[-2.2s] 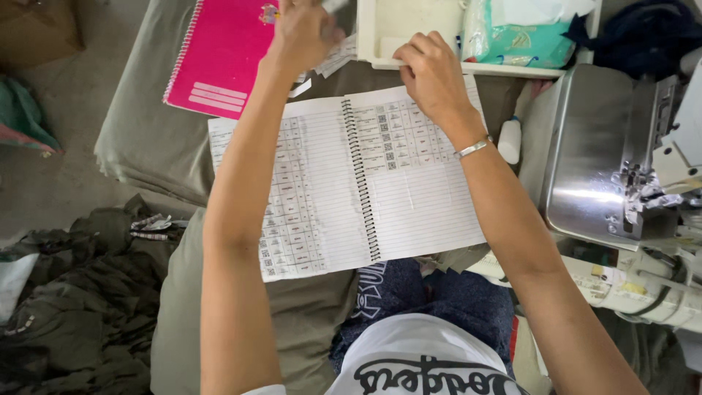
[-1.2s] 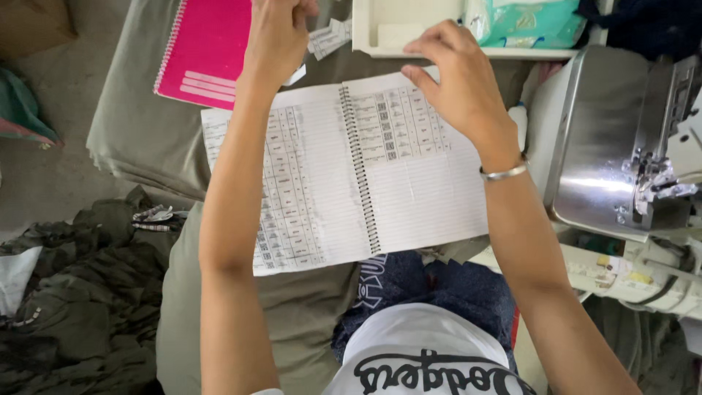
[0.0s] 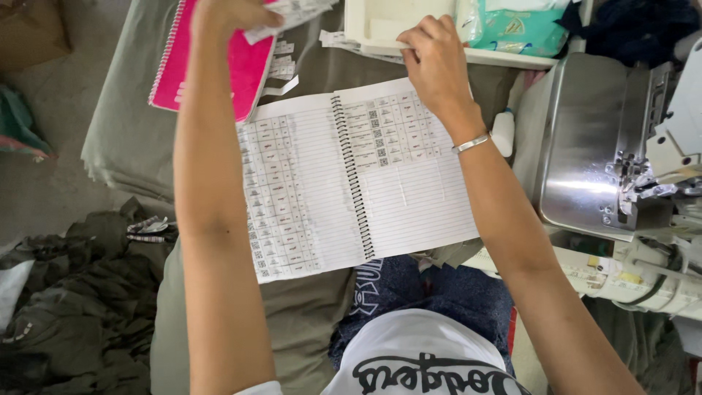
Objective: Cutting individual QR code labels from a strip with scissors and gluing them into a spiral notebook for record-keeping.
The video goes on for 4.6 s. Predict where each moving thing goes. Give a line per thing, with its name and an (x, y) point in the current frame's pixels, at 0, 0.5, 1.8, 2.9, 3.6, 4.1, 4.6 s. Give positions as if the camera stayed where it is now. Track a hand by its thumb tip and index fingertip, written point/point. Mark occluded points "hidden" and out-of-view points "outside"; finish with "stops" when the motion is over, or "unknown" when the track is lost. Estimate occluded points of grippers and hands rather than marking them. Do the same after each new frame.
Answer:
white plastic tray: (465, 26) (468, 23) (467, 32) (495, 85) (495, 85) (495, 85) hidden
QR code label strip: hidden (367, 50) (379, 58) (453, 206) (509, 240) (552, 247) (559, 234)
loose paper label strip: hidden hidden (385, 56) (373, 85) stops
left hand: (285, 26)/(267, 5) (364, 32)/(360, 39) (393, 88)/(365, 73) (438, 212)/(446, 199) (536, 290)/(537, 279) (553, 280)/(556, 266) (560, 278)/(562, 262)
right hand: (405, 52)/(400, 47) (409, 38)/(408, 36) (402, 36)/(396, 33) (462, 220)/(469, 209) outside outside unknown

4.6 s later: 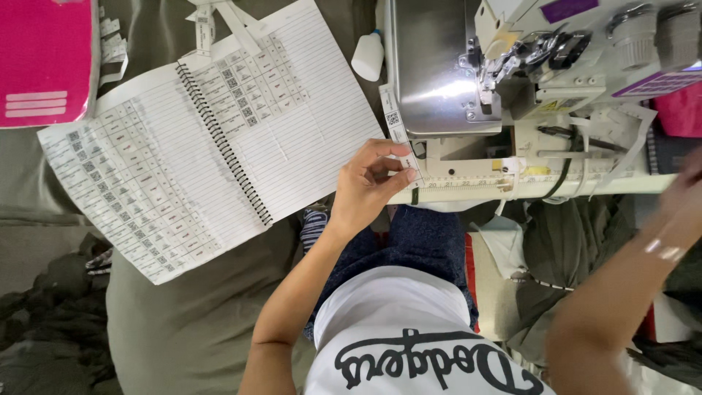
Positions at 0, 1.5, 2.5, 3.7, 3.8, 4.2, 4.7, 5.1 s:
QR code label strip: (399, 134) (395, 142) (405, 148) (414, 162) (416, 163) (416, 164) (419, 169) (421, 172)
left hand: (414, 178)/(410, 162) (411, 184)/(405, 163) (420, 195)/(416, 170) (424, 195)/(422, 170) (424, 197)/(423, 172) (426, 198)/(424, 171) (425, 193)/(421, 165) (429, 199)/(424, 172)

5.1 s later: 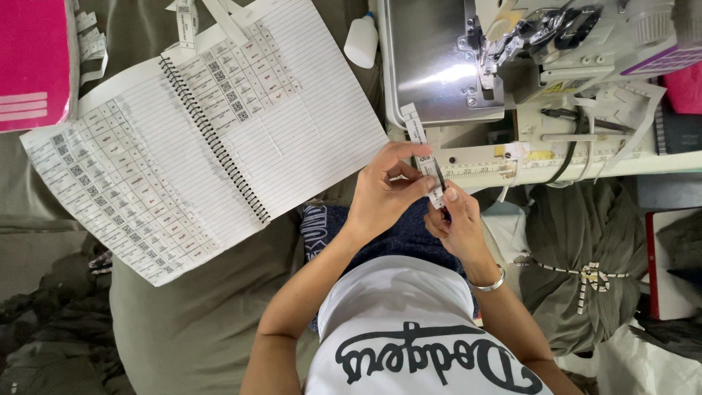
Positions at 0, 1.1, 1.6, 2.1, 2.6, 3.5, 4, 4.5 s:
QR code label strip: (423, 156) (432, 166) (431, 186) (397, 179) (403, 174) (443, 194) (519, 170) (541, 185)
small scissors: (442, 182) (445, 183) (478, 160) (441, 177) (435, 172) outside outside outside
left hand: (433, 185)/(426, 156) (437, 185)/(427, 158) (437, 204)/(444, 170) (414, 176)/(419, 162) (417, 175)/(424, 160) (462, 196)/(468, 176) (538, 155)/(545, 148) (503, 148)/(504, 126)
right hand: (451, 194)/(431, 206) (454, 192)/(432, 204) (438, 191)/(459, 180) (458, 184)/(445, 204) (444, 176)/(444, 202) outside (519, 170)/(520, 169) (550, 173)/(550, 172)

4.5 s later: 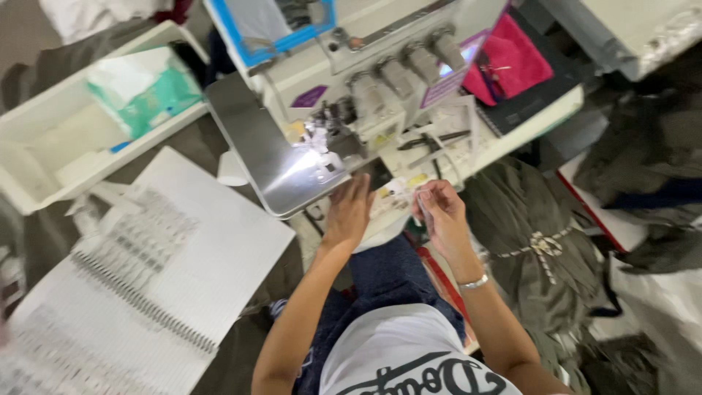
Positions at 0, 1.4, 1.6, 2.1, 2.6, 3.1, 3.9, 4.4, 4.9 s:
QR code label strip: (423, 208) (253, 280) (211, 310) (143, 291) (135, 296) (136, 294) (136, 294) (157, 273) (159, 272)
left hand: (378, 196)/(372, 179) (252, 295)/(249, 293) (205, 324)/(197, 321) (124, 334)/(121, 330) (133, 337)/(122, 320) (128, 337)/(124, 317) (123, 340)/(123, 316) (140, 332)/(129, 313) (144, 331)/(132, 312)
right hand: (424, 197)/(425, 195) (268, 278)/(266, 277) (228, 294)/(227, 292) (152, 284)/(153, 282) (153, 285)/(152, 284) (152, 286)/(151, 285) (152, 288)/(150, 283) (191, 242)/(182, 233) (191, 242)/(190, 237)

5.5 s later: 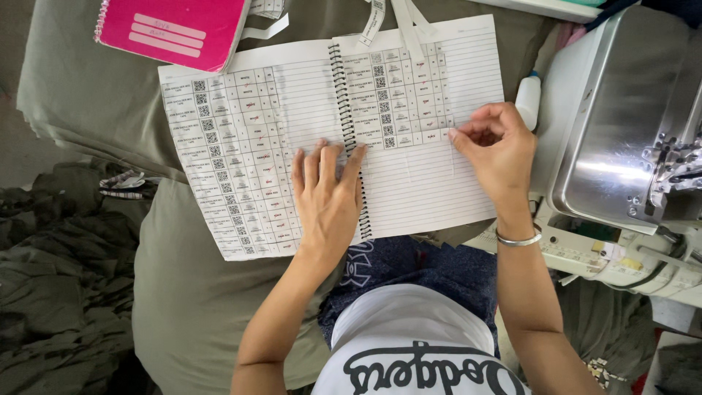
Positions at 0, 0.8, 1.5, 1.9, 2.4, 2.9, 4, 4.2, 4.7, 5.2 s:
right hand: (452, 138)/(474, 124) (448, 140)/(448, 133) (446, 155)/(455, 143) (443, 147)/(454, 136) (444, 148)/(456, 138) (443, 146)/(464, 151) (455, 139)/(462, 146) stops

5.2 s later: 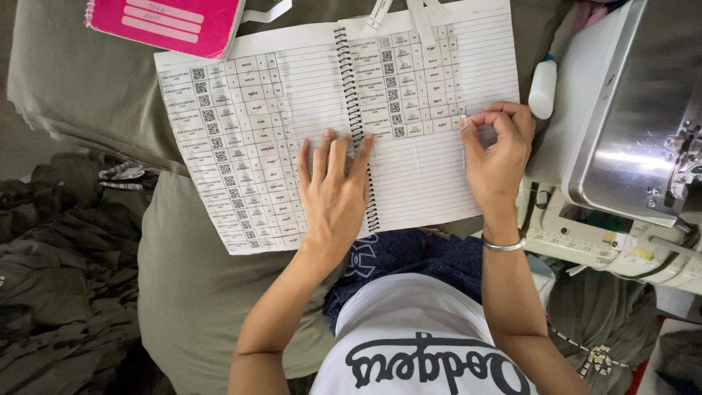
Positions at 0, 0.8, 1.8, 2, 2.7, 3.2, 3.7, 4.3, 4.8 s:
right hand: (468, 125)/(477, 130) (467, 125)/(477, 132) (466, 126)/(476, 125) (465, 123)/(473, 125) (477, 125)/(475, 126) (489, 125)/(466, 130) (453, 131)/(433, 137) (437, 132)/(423, 126) (444, 135)/(425, 141)

